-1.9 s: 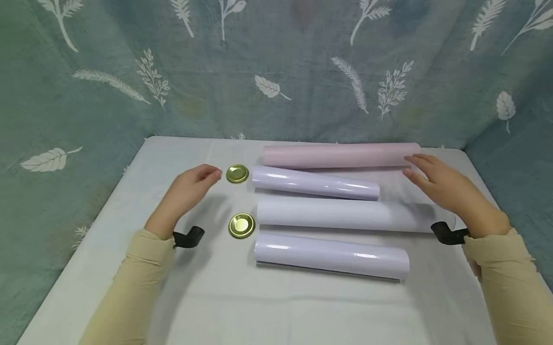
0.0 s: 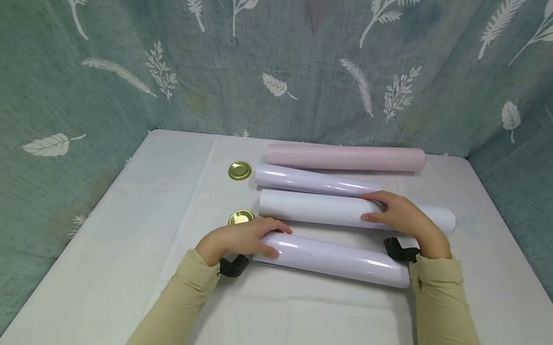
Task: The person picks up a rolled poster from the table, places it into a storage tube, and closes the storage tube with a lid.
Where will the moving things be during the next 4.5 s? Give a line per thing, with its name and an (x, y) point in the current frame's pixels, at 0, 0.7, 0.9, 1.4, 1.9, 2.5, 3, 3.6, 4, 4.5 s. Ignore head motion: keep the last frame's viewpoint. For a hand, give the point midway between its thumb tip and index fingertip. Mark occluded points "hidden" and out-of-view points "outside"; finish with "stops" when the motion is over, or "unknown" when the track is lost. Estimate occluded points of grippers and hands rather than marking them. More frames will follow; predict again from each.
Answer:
glossy lavender rolled poster: (332, 260) (335, 257) (335, 256) (332, 248) (324, 241) (323, 243) (311, 237) (307, 238) (304, 233) (293, 225)
left hand: (273, 243) (276, 237) (276, 235) (269, 218) (263, 199) (262, 207) (252, 197) (249, 196) (246, 190) (236, 183)
right hand: (350, 205) (350, 204) (350, 202) (346, 203) (342, 208) (340, 208) (339, 209) (334, 211) (330, 210) (335, 203)

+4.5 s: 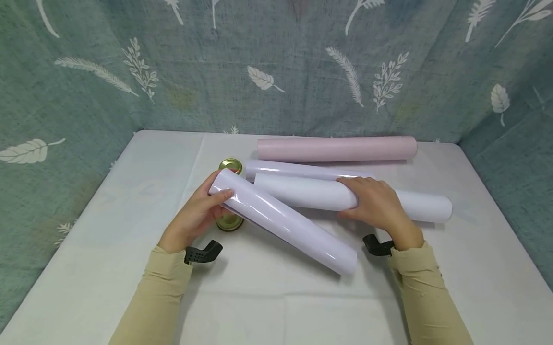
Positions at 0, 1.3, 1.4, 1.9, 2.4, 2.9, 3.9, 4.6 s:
glossy lavender rolled poster: (284, 221) (234, 195) (233, 194) (212, 188) (202, 184) (195, 183) (192, 184) (197, 187)
white storage tube: (353, 197) (355, 190) (355, 190) (358, 191) (360, 191) (360, 191) (363, 194) (366, 203)
left hand: (223, 181) (166, 167) (165, 168) (146, 171) (136, 172) (129, 174) (124, 176) (131, 178)
right hand: (327, 197) (334, 191) (335, 191) (337, 192) (339, 192) (339, 193) (341, 195) (340, 203)

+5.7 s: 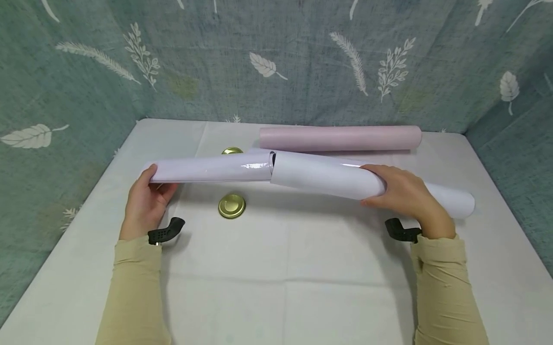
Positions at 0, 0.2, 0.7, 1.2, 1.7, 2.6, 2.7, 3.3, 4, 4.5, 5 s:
glossy lavender rolled poster: (209, 169) (208, 169) (201, 169) (202, 167) (199, 165) (198, 167) (198, 168) (201, 174) (202, 175) stops
white storage tube: (371, 185) (370, 185) (369, 187) (368, 187) (367, 187) (364, 192) stops
left hand: (148, 165) (145, 165) (139, 160) (157, 156) (169, 157) (168, 156) (164, 155) (155, 158) (138, 157) (141, 159) (134, 158)
right hand: (348, 185) (348, 185) (346, 186) (344, 187) (342, 187) (338, 193) stops

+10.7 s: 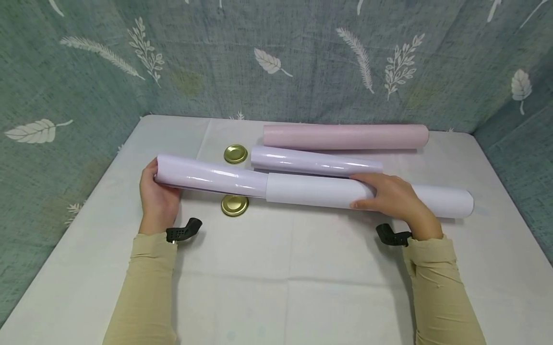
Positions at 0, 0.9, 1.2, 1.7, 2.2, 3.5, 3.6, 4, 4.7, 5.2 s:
glossy lavender rolled poster: (219, 178) (220, 179) (221, 179) (222, 179) (224, 179) (230, 179) (231, 180) (236, 182) stops
left hand: (151, 159) (154, 160) (156, 160) (157, 160) (162, 162) (172, 156) (174, 157) (181, 162) (186, 165) (189, 166)

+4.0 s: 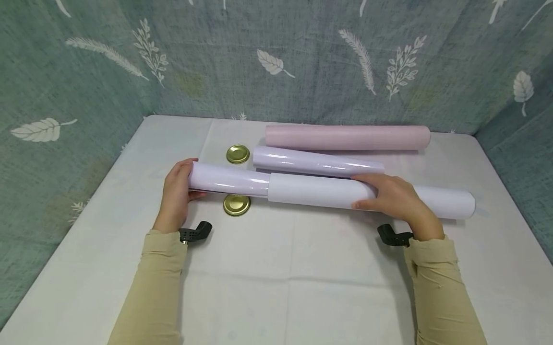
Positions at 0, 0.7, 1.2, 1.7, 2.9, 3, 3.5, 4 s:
left hand: (184, 161) (189, 165) (191, 165) (194, 163) (200, 165) stops

